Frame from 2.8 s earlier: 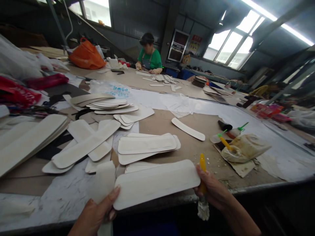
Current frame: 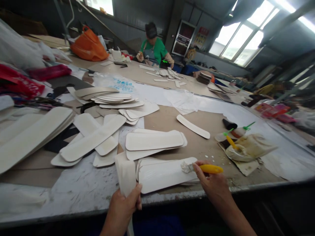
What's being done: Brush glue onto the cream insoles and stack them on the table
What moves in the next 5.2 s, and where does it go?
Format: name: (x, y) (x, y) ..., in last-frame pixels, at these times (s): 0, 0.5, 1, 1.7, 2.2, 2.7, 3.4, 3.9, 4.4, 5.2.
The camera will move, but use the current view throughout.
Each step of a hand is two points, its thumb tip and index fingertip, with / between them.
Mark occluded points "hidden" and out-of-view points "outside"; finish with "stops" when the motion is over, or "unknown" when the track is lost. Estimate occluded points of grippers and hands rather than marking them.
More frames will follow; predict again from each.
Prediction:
yellow-handled glue brush: (203, 168) (187, 198) (177, 196) (171, 188) (202, 171) (187, 176) (152, 195) (170, 182) (161, 166) (149, 167)
bundle of thin cream strips: (127, 178) (125, 180) (124, 182) (117, 192) (124, 182) (123, 183) (118, 187) (133, 199) (123, 181) (123, 174)
thin cream strip: hidden hidden hidden hidden hidden hidden (138, 195) (161, 184) (176, 182) (171, 175)
right hand: (196, 164)/(196, 166) (185, 187)/(181, 182) (171, 192)/(166, 189) (156, 202)/(159, 201) (201, 165)/(193, 171) (180, 174)/(176, 176) (135, 208)/(141, 203) (161, 177)/(157, 184) (158, 180)/(170, 178) (151, 177)/(157, 177)

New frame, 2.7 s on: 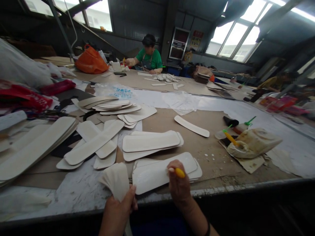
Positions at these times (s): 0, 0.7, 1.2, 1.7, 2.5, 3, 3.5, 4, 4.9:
yellow-handled glue brush: (178, 172) (143, 191) (161, 179) (155, 164) (145, 167) (181, 161) (182, 160) (182, 161) (208, 158)
bundle of thin cream strips: (118, 182) (114, 186) (126, 196) (118, 180) (119, 174) (121, 173) (125, 174) (126, 173) (124, 175)
thin cream strip: hidden (130, 191) (149, 179) (165, 177) (164, 173) (163, 171) (162, 173) stops
left hand: (137, 184)/(135, 200) (138, 195)/(134, 196) (143, 204)/(150, 214) (135, 181)/(135, 188) (137, 177)/(134, 187) (138, 178)/(130, 196) (140, 180)/(131, 202) (141, 179)/(133, 199) (139, 181)/(130, 206)
right hand: (172, 170)/(168, 173) (126, 203)/(133, 200) (151, 173)/(150, 181) (152, 178)/(163, 176) (146, 176)/(153, 176) (179, 168)/(184, 171) (188, 162)/(188, 163) (186, 163)/(187, 164) (205, 158)/(205, 163)

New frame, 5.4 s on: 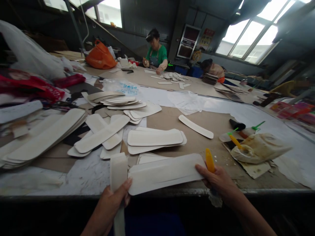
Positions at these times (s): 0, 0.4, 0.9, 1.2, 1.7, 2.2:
yellow-handled glue brush: (212, 176) (207, 175) (195, 151) (205, 142) (187, 165) (174, 165)
bundle of thin cream strips: (119, 177) (113, 178) (114, 147) (113, 151) (129, 166) (130, 170)
cream insole: (167, 174) (165, 174) (158, 144) (153, 139) stops
thin cream strip: (167, 171) (166, 171) (158, 143) (153, 139) stops
left hand: (133, 178)/(125, 199) (130, 176)/(126, 182) (129, 142)/(123, 154) (130, 153)/(128, 158) (141, 170)/(138, 187) (145, 174)/(144, 181)
right hand: (196, 165)/(205, 177) (194, 168)/(202, 181) (184, 138)/(188, 151) (193, 135)/(193, 144) (187, 153)/(179, 160) (168, 159)/(167, 163)

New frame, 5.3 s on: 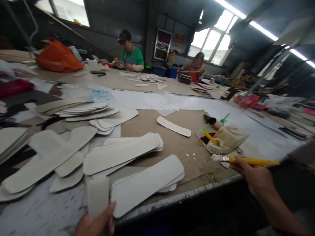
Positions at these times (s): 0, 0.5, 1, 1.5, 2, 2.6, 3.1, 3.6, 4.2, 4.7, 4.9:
yellow-handled glue brush: (244, 161) (148, 190) (141, 194) (185, 172) (163, 202) (175, 180) (190, 182) (121, 215) (151, 194) (128, 183) (126, 183)
bundle of thin cream strips: hidden (91, 205) (93, 204) (93, 203) (92, 203) (93, 203) (83, 203) (78, 227) (82, 226) (91, 203) (91, 201)
thin cream strip: hidden hidden hidden hidden hidden hidden hidden (92, 223) (140, 215) (151, 201) (151, 196)
right hand: (232, 157)/(235, 159) (139, 192)/(140, 189) (133, 195)/(136, 192) (179, 171)/(178, 168) (159, 199)/(152, 191) (170, 181)/(167, 177) (178, 180)/(177, 174) (93, 223)/(107, 218) (138, 189)/(142, 192) (127, 195)/(136, 194) (128, 192)/(134, 191)

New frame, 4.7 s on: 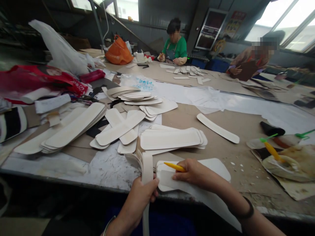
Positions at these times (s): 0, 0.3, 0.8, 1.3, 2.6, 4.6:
yellow-handled glue brush: (175, 167) (171, 167) (169, 168) (214, 168) hidden (222, 152)
bundle of thin cream strips: (146, 170) (147, 169) (150, 168) (151, 168) (151, 170) (113, 157)
cream insole: (194, 174) (194, 174) (194, 174) (194, 174) (199, 177) (174, 139)
thin cream strip: (199, 193) (196, 188) (193, 187) (186, 175) (196, 175) (178, 141)
left hand: (160, 177)/(158, 182) (160, 178)/(158, 188) (162, 174)/(158, 182) (163, 177)/(157, 189) (163, 177)/(157, 190) (128, 154)/(133, 160)
right hand: (175, 177)/(183, 180) (173, 175)/(178, 176) (175, 179)/(178, 176) (219, 172)/(219, 174) unknown

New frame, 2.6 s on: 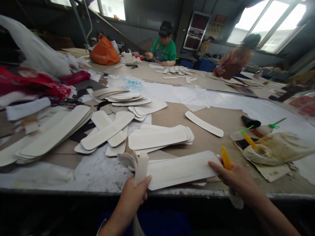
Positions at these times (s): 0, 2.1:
bundle of thin cream strips: (139, 169) (98, 160)
cream insole: (183, 170) (161, 137)
thin cream strip: (183, 169) (165, 139)
left hand: (152, 175)/(147, 188) (113, 155)/(121, 161)

